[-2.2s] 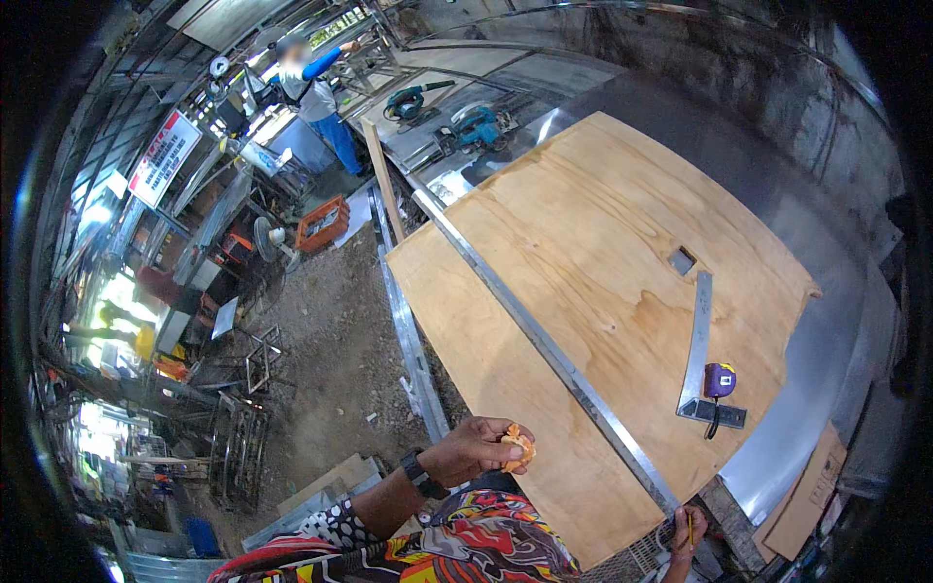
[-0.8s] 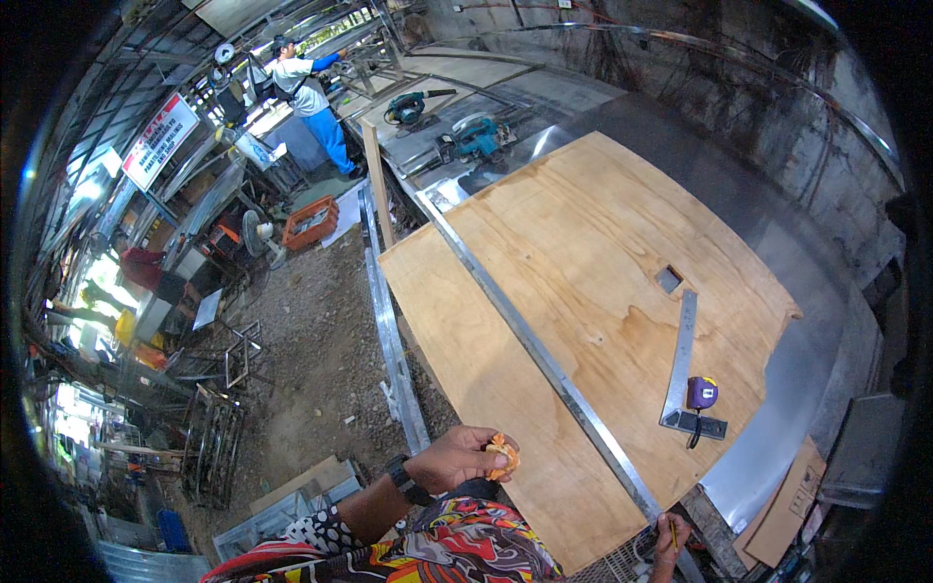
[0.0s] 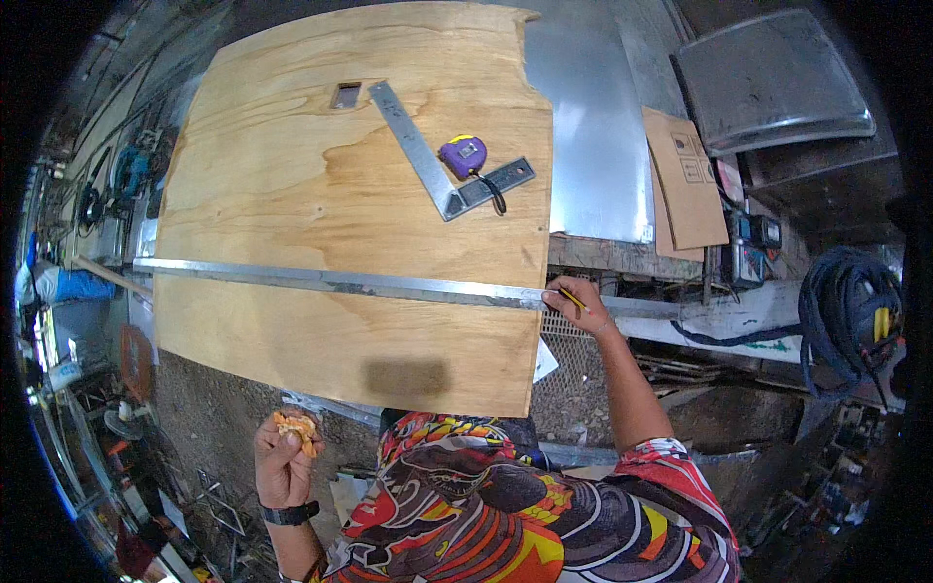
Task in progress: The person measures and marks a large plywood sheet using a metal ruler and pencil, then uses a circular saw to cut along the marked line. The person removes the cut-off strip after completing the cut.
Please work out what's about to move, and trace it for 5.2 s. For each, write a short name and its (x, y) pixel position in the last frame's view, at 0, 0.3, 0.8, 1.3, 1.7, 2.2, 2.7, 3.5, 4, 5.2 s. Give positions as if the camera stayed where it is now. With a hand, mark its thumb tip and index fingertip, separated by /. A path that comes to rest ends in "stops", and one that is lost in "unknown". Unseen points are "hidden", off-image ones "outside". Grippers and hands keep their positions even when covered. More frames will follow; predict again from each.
orange piece of snack food: (296, 430) (291, 433) (288, 431) (276, 425) (155, 513) hidden hidden hidden hidden hidden
long metal straightedge: (372, 286) (358, 308) (362, 312) (351, 269) (344, 219) (351, 229) (351, 229) (351, 229) (351, 229) (357, 286)
yellow pencil: (573, 299) (565, 325) (564, 325) (559, 282) (554, 243) hidden hidden (583, 328) hidden (442, 333)
left hand: (293, 437)/(294, 415) (282, 437)/(286, 416) (284, 438)/(287, 419) (274, 434)/(285, 408) (167, 552)/(156, 481) unknown
right hand: (545, 296)/(552, 294) (537, 319)/(544, 316) (536, 321)/(543, 318) (566, 315)/(572, 301) (532, 219)/(536, 207) (337, 259)/(330, 240) (281, 283)/(285, 277) (566, 299)/(568, 296) (523, 320)/(536, 312) (437, 303)/(463, 287)

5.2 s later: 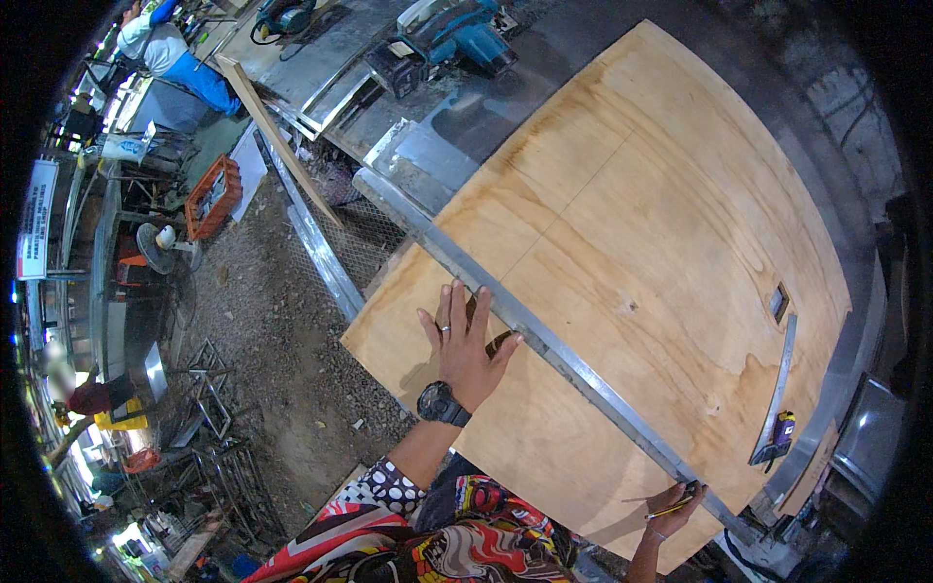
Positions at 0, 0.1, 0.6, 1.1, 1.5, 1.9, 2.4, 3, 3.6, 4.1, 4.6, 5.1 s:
long metal straightedge: (561, 357) (561, 358) (563, 357) (576, 383) (567, 396) (578, 400) (568, 401) (570, 394) (560, 376) (569, 357) (560, 368) (554, 374)
yellow pencil: (669, 509) (669, 510) (670, 507) (653, 510) (653, 518) (711, 532) (711, 533) (710, 531) (705, 525) (718, 539) (731, 554) (739, 524)
left hand: (519, 338)/(484, 292) (519, 339)/(484, 291) (519, 338)/(486, 291) (512, 336)/(480, 292) (467, 330)/(429, 278) (445, 299)/(417, 256) (417, 268)/(391, 234) (425, 272)/(400, 240) (440, 285)/(423, 248) (555, 354)/(499, 283) (458, 292)/(427, 249) (444, 307)/(411, 258)
right hand: (683, 488)/(703, 483) (683, 487)/(701, 483) (684, 485)/(701, 482) (671, 489)/(692, 483) (678, 497)/(697, 498) (717, 513)/(711, 509) (720, 509)/(715, 504) (719, 507)/(713, 503) (710, 501)/(706, 501) (721, 520)/(715, 506) (737, 529)/(733, 525) (735, 514)/(734, 511)

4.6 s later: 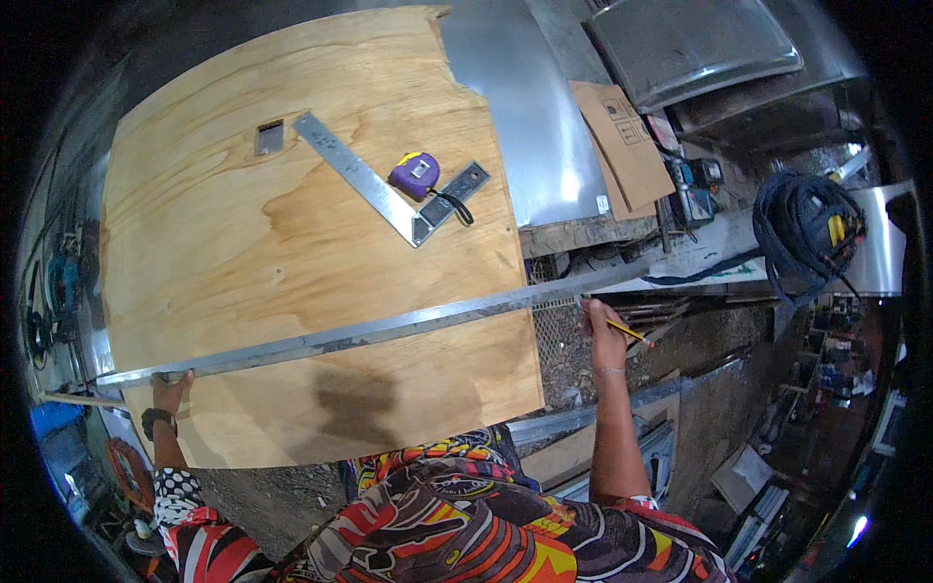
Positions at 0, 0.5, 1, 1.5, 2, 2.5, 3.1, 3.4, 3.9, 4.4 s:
yellow pencil: (625, 331) (581, 301) (577, 294) (575, 298) (530, 282) (376, 295) (198, 313) (159, 319) (142, 321) (184, 318)
left hand: (188, 374)/(165, 368) (193, 389)/(166, 380) (195, 392)/(164, 378) (204, 387)/(171, 373) (214, 384)/(170, 376) (233, 361)/(187, 360) (229, 356)/(187, 357) (233, 348)/(190, 350) (238, 346)/(194, 351) (230, 355)/(189, 360)
right hand: (592, 306)/(587, 306) (554, 301)/(554, 298) (549, 298)/(549, 298) (547, 300)/(545, 304) (500, 294)/(503, 294) (353, 313)/(357, 310) (194, 336)/(199, 327) (156, 342)/(163, 332) (143, 339)/(145, 336) (183, 340)/(190, 331)

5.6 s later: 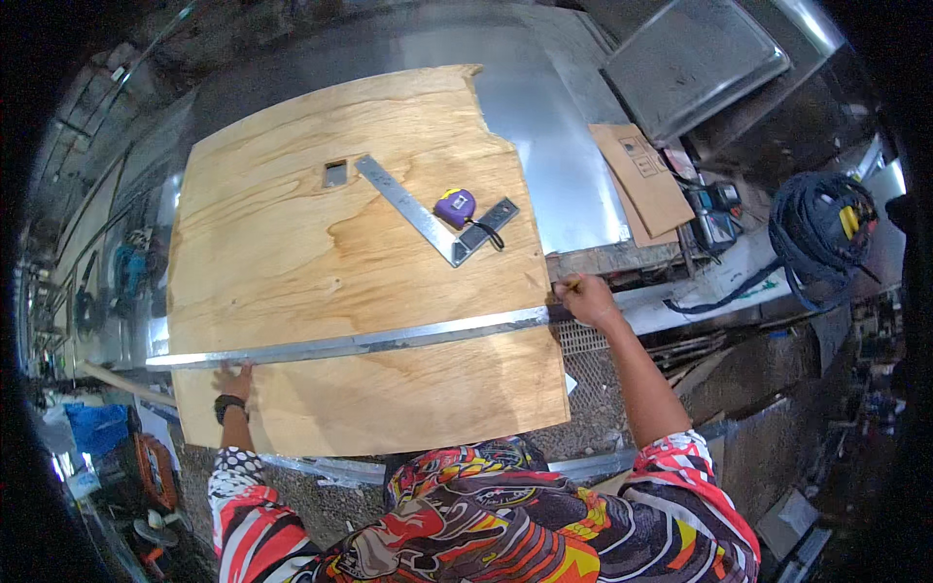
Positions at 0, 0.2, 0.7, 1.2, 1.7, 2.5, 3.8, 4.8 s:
long metal straightedge: (386, 340) (357, 330) (339, 277) (366, 202) (508, 111) hidden hidden hidden
yellow pencil: (569, 287) (572, 272) (577, 240) (581, 212) (648, 314) hidden (329, 234) (221, 239)
left hand: (257, 358)/(229, 348) (301, 383)/(268, 375) (342, 400)/(332, 397) (327, 189)/(346, 188) (517, 86)/(516, 88) (408, 353)/(405, 349) (325, 454)/(344, 445) (230, 373)/(239, 376)
right hand: (562, 287)/(564, 284) (598, 305)/(605, 295) (586, 259)/(588, 249) (564, 194)/(579, 213) (623, 298)/(641, 293) (591, 143)/(605, 137) (325, 236)/(314, 225) (225, 246)/(220, 232)

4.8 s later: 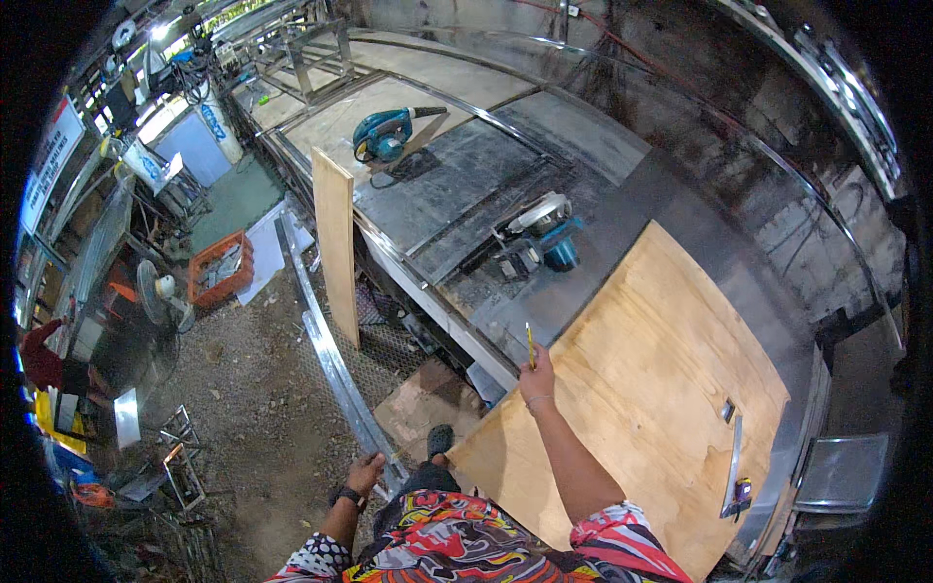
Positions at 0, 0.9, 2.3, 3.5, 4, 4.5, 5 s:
yellow pencil: (531, 345) (533, 459) (749, 462) hidden hidden hidden hidden
purple tape measure: (744, 493) (744, 493) (760, 479) (775, 495) stops
metal try square: (733, 474) (733, 474) (749, 500) (766, 437) stops
left hand: (384, 456)/(383, 455) (518, 463)/(541, 444) (462, 522)/(442, 506) (419, 453)/(430, 450) (502, 496)/(501, 489) (425, 566)/(430, 571) (352, 467)/(370, 477)
right hand: (527, 360)/(536, 338) (544, 450)/(535, 453) (747, 470)/(755, 470) outside (672, 576)/(663, 568) (611, 571)/(586, 569) (590, 249)/(586, 263)

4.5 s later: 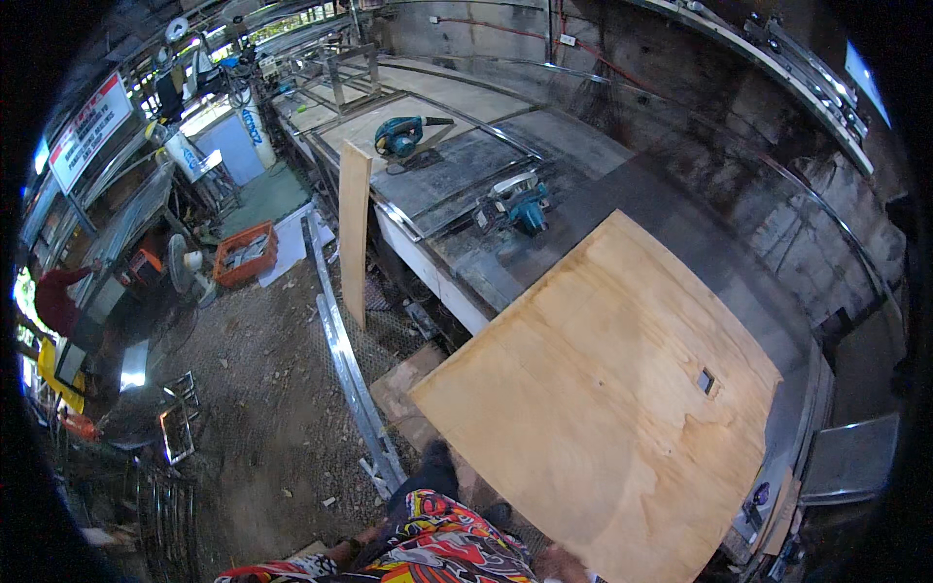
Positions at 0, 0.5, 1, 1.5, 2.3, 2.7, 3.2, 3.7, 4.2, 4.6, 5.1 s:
large plywood sheet: (627, 401) (627, 401) (627, 401) (627, 401) (627, 401) (627, 401) (627, 401) (645, 379) (631, 394) (639, 402) (639, 402)
teal circular saw: (516, 206) (516, 206) (536, 202) (672, 492) outside outside outside (782, 561) (776, 520) (763, 500) (766, 496)
left hand: (385, 513)/(390, 525) (342, 392)/(357, 408) (317, 424)/(317, 437) (415, 308)/(419, 299) (619, 435)/(645, 421) (673, 452)/(683, 447) outside (672, 534)/(667, 537) (648, 544)/(643, 541) outside (650, 555)/(638, 551)
right hand: (571, 537)/(545, 532) (574, 212)/(575, 233) (550, 211)/(552, 214) (634, 550)/(641, 557) outside outside outside (776, 580)/(778, 576) (785, 516)/(786, 515) (776, 488)/(771, 480) (776, 482)/(771, 482)

